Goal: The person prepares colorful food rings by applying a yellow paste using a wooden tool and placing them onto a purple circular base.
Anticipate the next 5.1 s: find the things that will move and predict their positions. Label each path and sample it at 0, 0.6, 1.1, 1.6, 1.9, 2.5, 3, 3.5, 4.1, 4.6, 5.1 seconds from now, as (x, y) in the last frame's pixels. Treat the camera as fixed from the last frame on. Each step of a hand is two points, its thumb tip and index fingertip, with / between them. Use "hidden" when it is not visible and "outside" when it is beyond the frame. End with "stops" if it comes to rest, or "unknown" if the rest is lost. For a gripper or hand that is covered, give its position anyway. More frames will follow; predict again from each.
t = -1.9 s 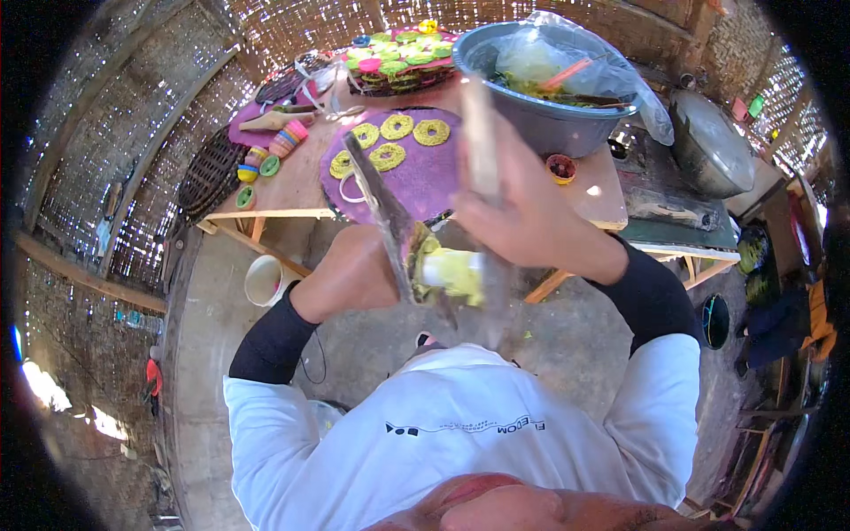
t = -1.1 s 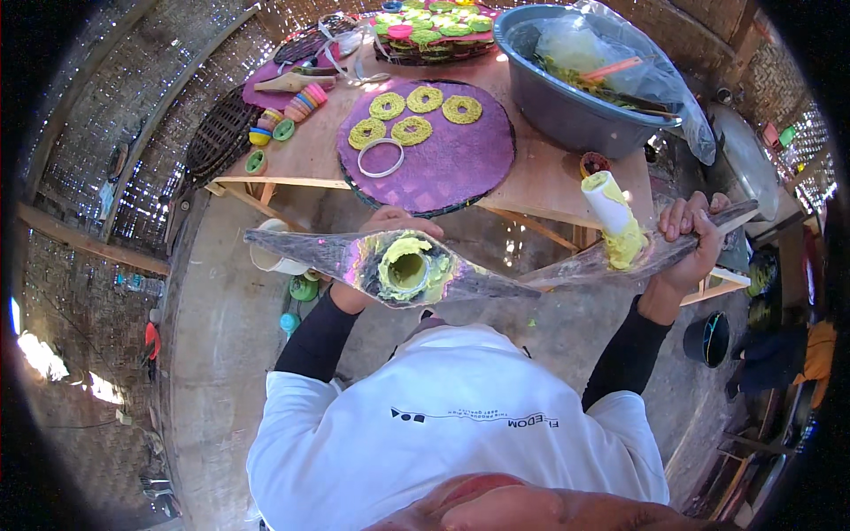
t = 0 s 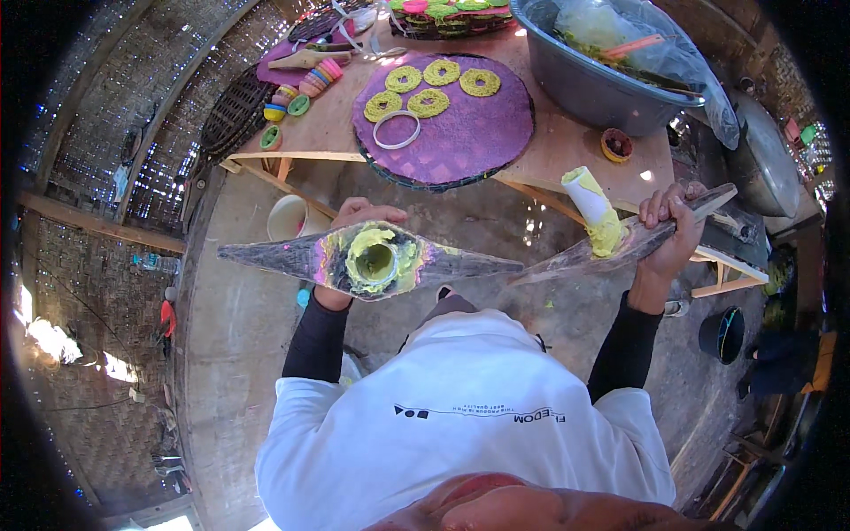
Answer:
wooden dough press barrel with red nozzle: (373, 260) (384, 263) (402, 254) (408, 157) (302, 90) (387, 64) (443, 45) (412, 71) (341, 42) (245, 18) (346, 17)
wooden press plunger with white piston: (610, 246) (614, 257) (640, 243) (567, 118) (438, 57) outside outside outside outside (371, 21) (312, 6)
flat wooden dough spatula: (657, 80) (657, 80) (657, 80) (657, 80) (657, 80) (632, 24) outside outside outside outside outside
left hand: (394, 240)/(400, 218) (406, 250)/(412, 226) (434, 246)/(434, 224) (457, 145)/(448, 110) (318, 69)/(335, 48) (417, 44)/(400, 24) (445, 19)/(434, 3) (417, 34)/(436, 15) (328, 4)/outside (277, 7)/outside (362, 15)/outside
right hand: (677, 199)/(685, 193) (676, 215)/(687, 207) (707, 231)/(722, 228) (647, 133)/(651, 140) (527, 52)/(514, 54) (621, 85)/(622, 86) outside outside outside outside outside

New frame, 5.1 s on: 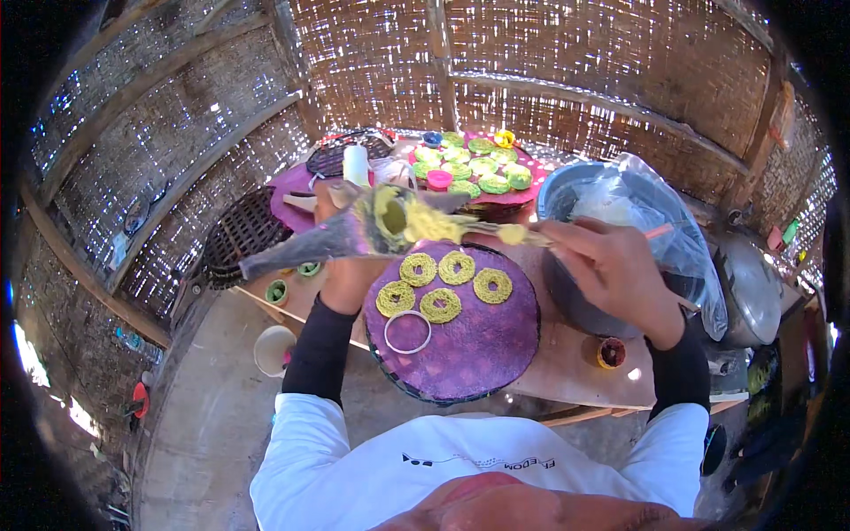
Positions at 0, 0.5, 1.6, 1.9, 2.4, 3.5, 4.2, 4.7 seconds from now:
wooden dough press barrel with red nozzle: (385, 219) (350, 209) (377, 230) (365, 228) (376, 215) (261, 258) (252, 265) (268, 263)
wooden press plunger with white piston: (351, 192) (311, 194) (336, 204) (326, 204) (370, 186) (272, 214) (265, 220) (281, 219)
flat wooden dough spatula: (511, 235) (469, 250) (437, 242) (446, 272) hidden (622, 268) (632, 266) (629, 274)
left hand: (401, 216)/(367, 173) (374, 213)/(338, 183) (390, 234)/(361, 213) (382, 228)/(351, 211) (379, 214)/(369, 187) (283, 254)/(263, 232) (274, 261)/(253, 240) (290, 259)/(265, 239)
right hand: (563, 249)/(548, 227) (526, 277)/(500, 238) (468, 278)/(456, 246) (483, 297)/(469, 272) (532, 289)/(508, 257) (635, 278)/(637, 279) (641, 275)/(644, 276) (643, 275)/(646, 275)

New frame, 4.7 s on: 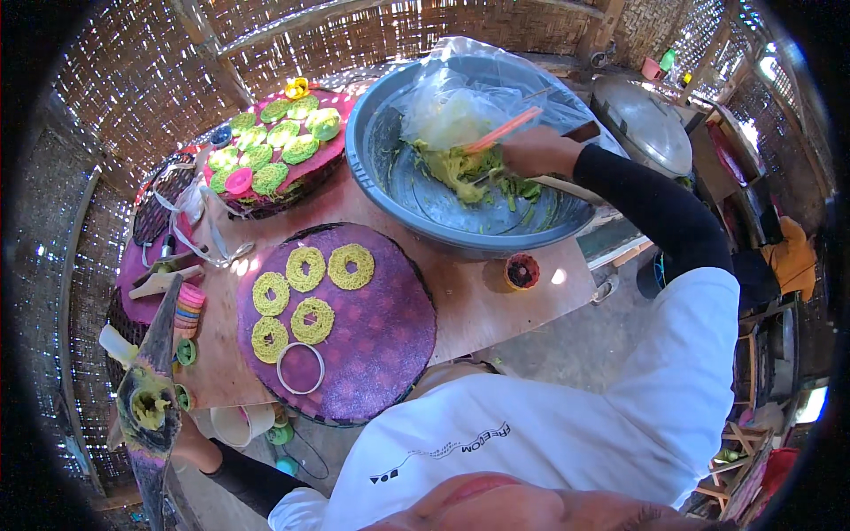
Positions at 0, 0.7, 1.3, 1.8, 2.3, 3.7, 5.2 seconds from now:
wooden dough press barrel with red nozzle: (149, 406) (206, 343) (211, 294) (169, 323) (170, 300) (261, 336) (275, 374)
wooden press plunger with white piston: (126, 357) (162, 289) (152, 286) (129, 334) (141, 304) (407, 290) (256, 343)
flat wooden dough spatula: (502, 169) (501, 143) (298, 250) (276, 266) (346, 307) (516, 207) (516, 207)
left hand: (161, 382)/(129, 393) (183, 326)/(157, 330) (228, 284)/(162, 271) (185, 295)/(140, 292) (180, 300)/(137, 301) (284, 341)/(248, 316) (165, 370)/(181, 358)
right hand: (519, 164)/(523, 163) (534, 144)/(529, 140) (352, 267)/(330, 240) (346, 305)/(315, 279) (407, 314)/(390, 298) (409, 289)/(367, 252) (319, 323)/(345, 334)

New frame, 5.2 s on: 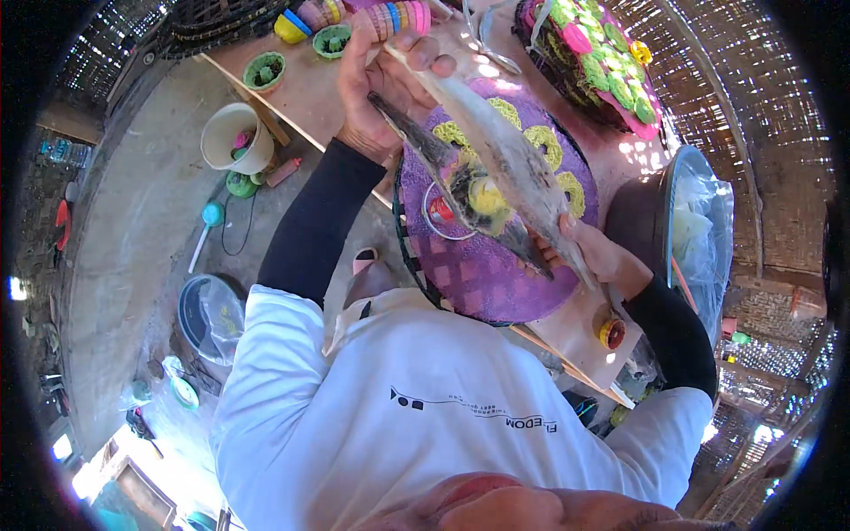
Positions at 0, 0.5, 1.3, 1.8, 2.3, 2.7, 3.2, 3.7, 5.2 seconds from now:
wooden dough press barrel with red nozzle: (474, 196) (476, 208) (448, 197) (514, 162) (365, 146) (353, 149) (482, 226) (587, 249) (350, 155)
wooden press plunger with white piston: (505, 157) (500, 173) (468, 164) (557, 138) (396, 92) (383, 100) (506, 171) (669, 304) (495, 34)
flat wooden dough spatula: (678, 315) (678, 315) (678, 315) (678, 315) (678, 315) (678, 315) (678, 315) hidden (698, 268)
white ring mold: (449, 211) (449, 211) (449, 211) (449, 211) (453, 204) (490, 261) (479, 265) stops
left hand: (354, 28)/(397, 47) (355, 56)/(385, 83) (319, 54)/(341, 80) (473, 161)/(485, 106) (418, 150)/(409, 125) (398, 157)/(388, 129) (519, 234)/(544, 196) (569, 258)/(605, 230) (434, 98)/(378, 13)
right hand: (557, 218)/(523, 232) (557, 222)/(529, 232) (517, 213)/(523, 243) (589, 218)/(563, 227) (442, 237)/(482, 169) (479, 291)/(514, 211) (660, 226)/(669, 187) (707, 230)/(733, 213) (678, 275)/(673, 262)

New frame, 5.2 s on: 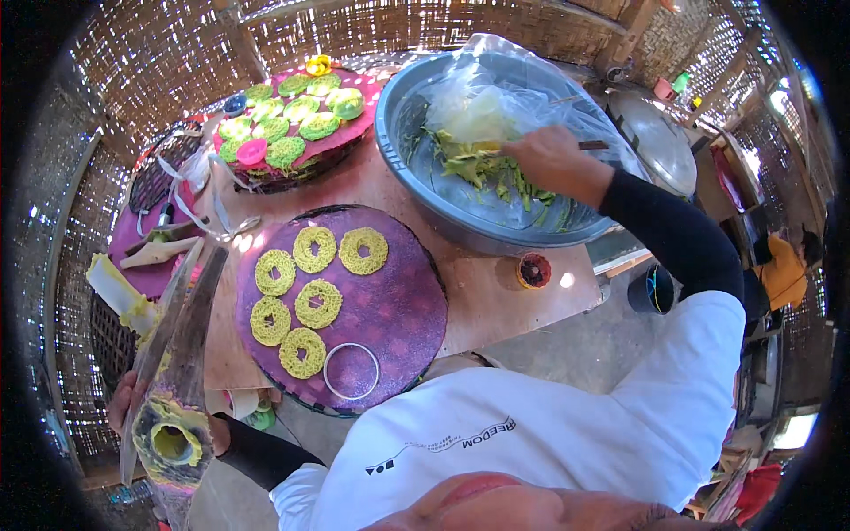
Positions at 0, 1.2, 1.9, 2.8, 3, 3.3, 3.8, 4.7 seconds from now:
wooden dough press barrel with red nozzle: (173, 441) (192, 433) (310, 236) (216, 246) (238, 258) (216, 260) (148, 318) (166, 366)
wooden press plunger with white piston: (157, 332) (175, 333) (234, 207) (155, 246) (175, 270) (158, 277) (142, 250) (306, 398)
flat wooden dough spatula: (511, 146) (505, 146) (495, 233) (368, 273) (340, 276) (356, 279) (456, 205) (542, 211)
left hand: (162, 406)/(135, 386) (173, 399)/(152, 388) (284, 205)/(253, 197) (236, 237)/(190, 221) (257, 252)/(214, 222) (242, 252)/(206, 222) (163, 290)/(125, 287) (201, 370)/(181, 327)
right hand: (528, 160)/(514, 156) (507, 162)/(501, 159) (570, 244)/(538, 222) (476, 320)/(435, 285) (398, 315)/(371, 279) (422, 316)/(396, 280) (520, 238)/(505, 217) (336, 331)/(290, 424)

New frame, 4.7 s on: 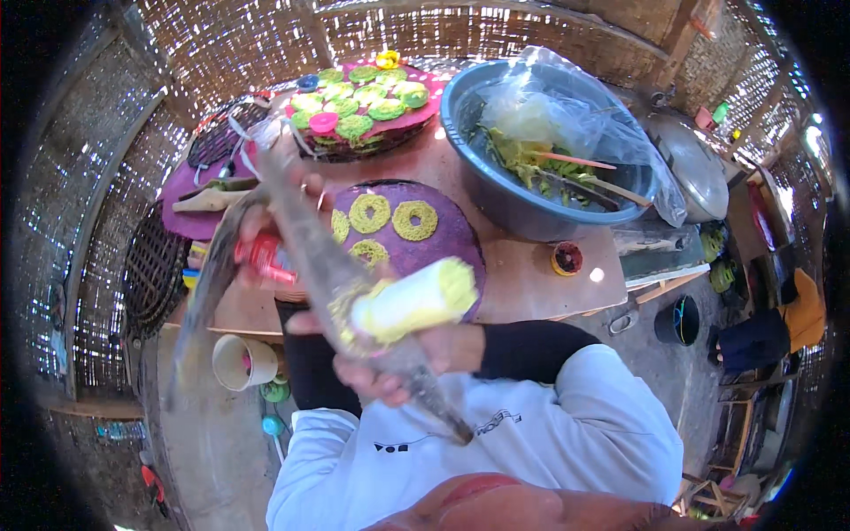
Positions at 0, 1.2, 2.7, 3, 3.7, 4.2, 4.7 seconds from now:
wooden dough press barrel with red nozzle: (223, 259) (359, 297) (362, 318) (363, 335) (312, 302) (292, 317) (324, 332)
wooden press plunger with white piston: (352, 312) (371, 237) (361, 287) (363, 306) (308, 260) (288, 274) (340, 298)
white ring mold: (387, 328) (387, 328) (387, 328) (387, 328) (387, 328) (392, 310) (401, 274)
left hand: (257, 270)/(250, 228) (388, 320)/(362, 269) (256, 291)/(267, 271) (257, 313)/(269, 295) (348, 298)/(330, 276) (323, 312)/(306, 292) (361, 326)/(338, 297)
right hand: (393, 257)/(330, 334) (440, 278)/(416, 290) (419, 285)/(443, 287) (416, 303)/(446, 308) (415, 310)/(404, 276) (416, 331)/(389, 265) (429, 273)/(410, 261)

